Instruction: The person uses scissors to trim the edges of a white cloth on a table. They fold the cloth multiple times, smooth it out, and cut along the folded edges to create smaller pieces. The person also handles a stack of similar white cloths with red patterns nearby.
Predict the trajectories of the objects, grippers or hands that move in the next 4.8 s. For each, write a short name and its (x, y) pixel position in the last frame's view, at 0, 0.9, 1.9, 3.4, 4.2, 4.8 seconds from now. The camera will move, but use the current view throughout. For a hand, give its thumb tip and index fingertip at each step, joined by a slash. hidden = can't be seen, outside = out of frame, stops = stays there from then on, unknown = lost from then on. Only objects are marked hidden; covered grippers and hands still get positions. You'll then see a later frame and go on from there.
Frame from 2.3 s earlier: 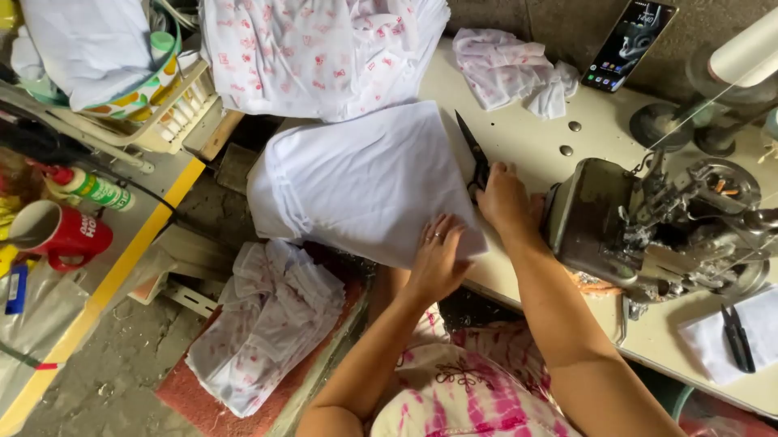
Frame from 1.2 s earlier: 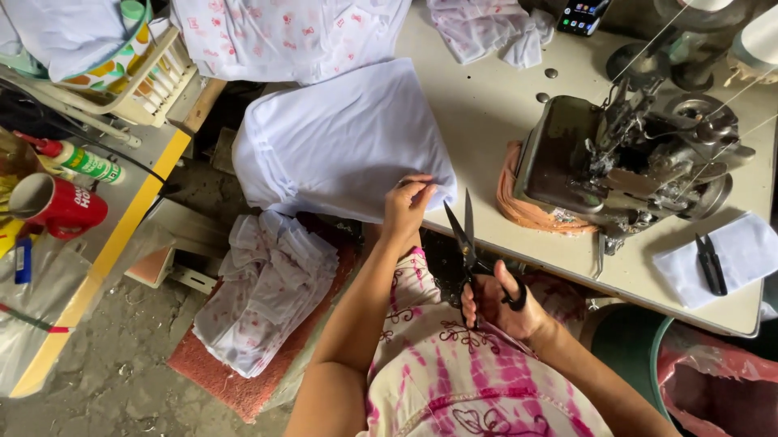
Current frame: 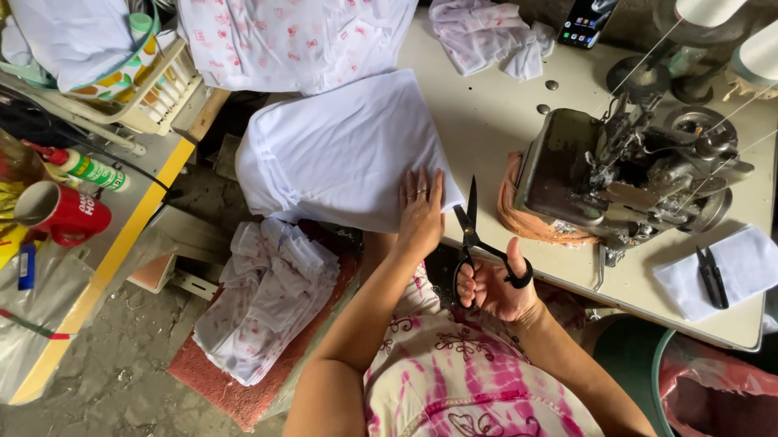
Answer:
large black scissors: (470, 238) (458, 250) (457, 243) (471, 250) (467, 247) (462, 242)
folded white cloth: (348, 152) (347, 151) (344, 155) (349, 159) (348, 159) (353, 168)
left hand: (440, 214)/(438, 172) (440, 199)/(437, 198) (441, 200)/(438, 198) (435, 218)/(453, 184) (427, 225)/(437, 189) (430, 237)/(440, 204)
right hand: (521, 241)/(467, 276) (490, 250)/(448, 282) (484, 242)/(444, 272) (486, 262)/(474, 288) (481, 253)/(468, 278) (477, 244)/(454, 269)

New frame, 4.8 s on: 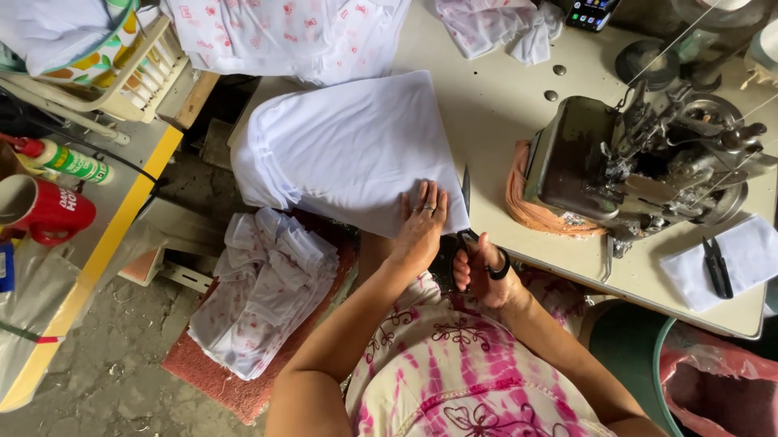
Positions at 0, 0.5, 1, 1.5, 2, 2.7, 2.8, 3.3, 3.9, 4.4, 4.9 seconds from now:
large black scissors: (468, 231) (468, 222) (468, 213) (466, 202) (469, 192) (469, 181) (470, 175) (464, 162) (451, 144) (480, 124) (478, 123)
folded white cloth: (353, 154) (358, 163) (364, 172) (367, 178) (374, 184) (379, 188) stops
left hand: (434, 226)/(444, 191) (435, 236)/(447, 202) (439, 246)/(450, 211) (441, 241)/(446, 214) (439, 247)/(446, 223) (410, 269)/(424, 243) (409, 269)/(419, 244) (407, 261)/(412, 251) (409, 253)/(415, 242) (413, 247)/(421, 233) (412, 244)/(422, 239)
right hand: (484, 233)/(460, 259) (493, 221)/(459, 253) (494, 214)/(460, 246) (493, 203)/(461, 234) (497, 192)/(466, 224) (499, 184)/(473, 217) (510, 171)/(466, 208) (504, 159)/(463, 196) (475, 130)/(449, 167) (467, 148)/(483, 156) (446, 182)/(454, 188)

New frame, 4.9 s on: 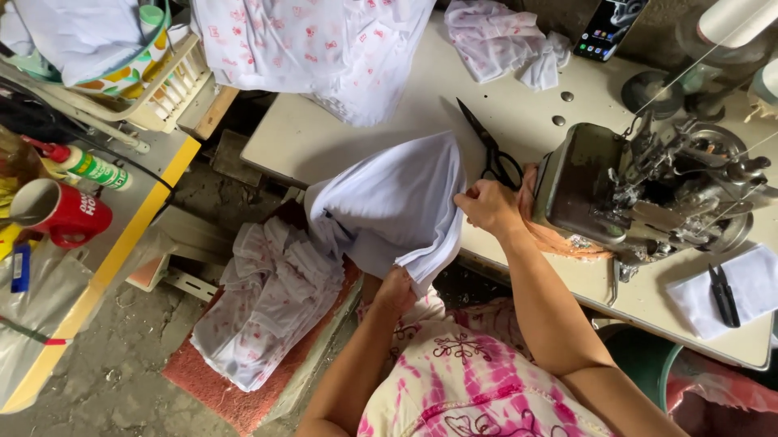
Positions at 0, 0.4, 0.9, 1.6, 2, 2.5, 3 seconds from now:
folded white cloth: (391, 208) (392, 212) (430, 218) (417, 220) (424, 219) (426, 234) (417, 223)
loose white cloth: hidden hidden (388, 213) (288, 196) (320, 81) (371, 157) (352, 114)
left hand: (420, 260)/(430, 256) (442, 225)/(421, 211) (384, 207)/(390, 207) (246, 117)/(247, 126) outside (438, 187)/(390, 146) (319, 94)/(300, 91)
right hand: (457, 201)/(465, 207) (452, 201)/(448, 204) (467, 184)/(468, 188) (480, 180)/(487, 189) (479, 179)/(486, 186) (472, 182)/(479, 187) (473, 183)/(479, 190)

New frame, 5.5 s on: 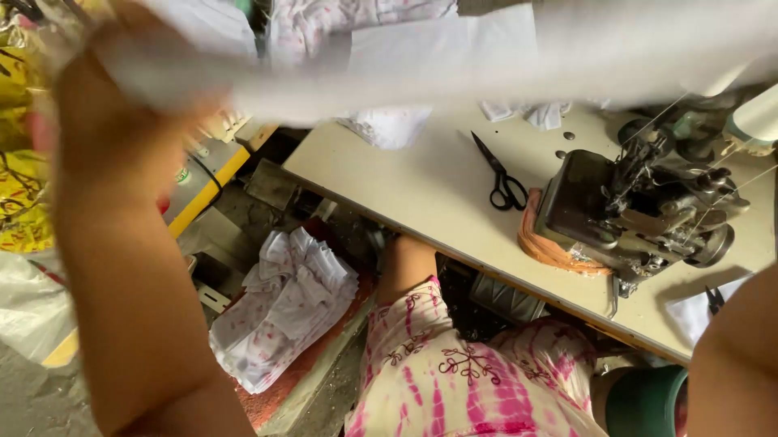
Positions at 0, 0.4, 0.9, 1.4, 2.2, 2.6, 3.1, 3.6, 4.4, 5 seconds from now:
folded white cloth: (425, 67) (431, 219) (431, 202) (429, 211) (432, 205) (412, 205) (402, 183) (406, 185) (415, 190) (411, 189)
left hand: (216, 92)/(195, 69) (346, 305)/(342, 304) (380, 205)/(368, 212) (346, 249)/(344, 245) (368, 210)/(359, 208) (334, 200)/(333, 170) (308, 189)/(305, 179) (346, 171)/(313, 168) (349, 162)/(338, 139) (340, 168)/(339, 158)
right hand: (738, 129)/(694, 114) (529, 294)/(515, 290) (484, 210)/(500, 191) (510, 244)/(515, 221) (479, 215)/(507, 204) (482, 193)/(479, 175) (496, 164)/(501, 154) (441, 152)/(454, 127) (461, 158)/(453, 146) (462, 156)/(464, 153)

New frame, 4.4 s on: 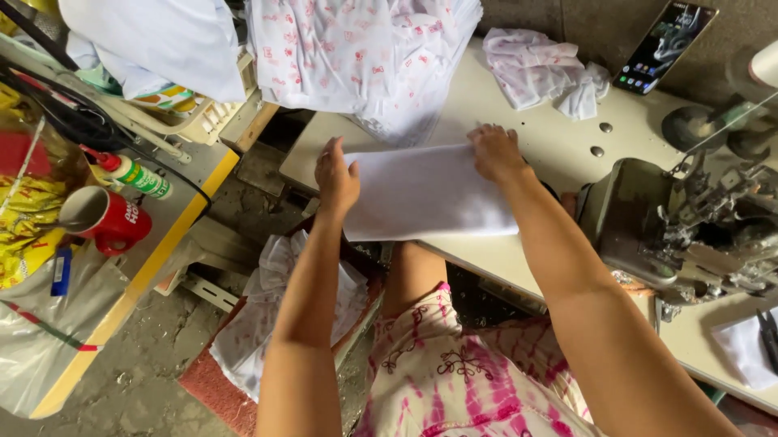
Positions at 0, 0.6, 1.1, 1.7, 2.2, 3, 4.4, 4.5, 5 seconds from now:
folded white cloth: (428, 192) (426, 195) (427, 200) (399, 180) (466, 212) (459, 213) (460, 167) (452, 198) (442, 220)
left hand: (352, 164)/(339, 137) (344, 172)/(341, 160) (357, 174)/(345, 155) (320, 235)/(320, 216) (454, 267)/(419, 252) (456, 204)/(452, 179) (395, 190)/(396, 178) (402, 244)/(402, 243) (389, 244)/(369, 235)
right hand: (478, 152)/(469, 138) (486, 157)/(486, 152) (484, 162)/(475, 149) (504, 117)/(493, 115) (494, 149)/(508, 118) (454, 186)/(458, 157) (546, 178)/(538, 158) (517, 237)/(508, 227) (462, 244)/(466, 218)

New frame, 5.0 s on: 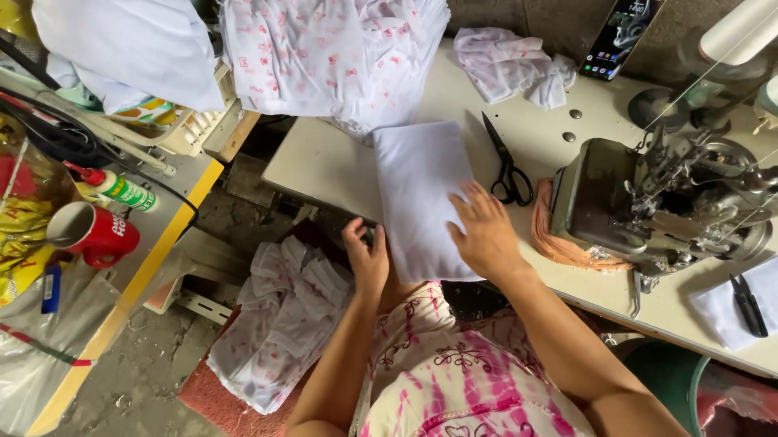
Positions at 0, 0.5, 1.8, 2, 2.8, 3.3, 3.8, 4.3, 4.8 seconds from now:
folded white cloth: (428, 200) (434, 205) (437, 203) (439, 204) (437, 216) (436, 220) (375, 228) (431, 188) (431, 180)
left hand: (380, 229)/(360, 222) (407, 232)/(403, 234) (396, 243)/(405, 256) (402, 245)/(403, 255) (392, 188)/(344, 175) (415, 271)/(411, 270) (291, 175)/(280, 145) (467, 162)/(459, 132) (404, 216)/(370, 196)
right hand: (449, 222)/(451, 195) (453, 144)/(466, 137) (473, 229)/(495, 208) (482, 235)/(502, 211) (424, 197)/(433, 169) (404, 168)/(400, 151) (463, 247)/(466, 235) (483, 241)/(492, 250) (497, 203)/(513, 188)

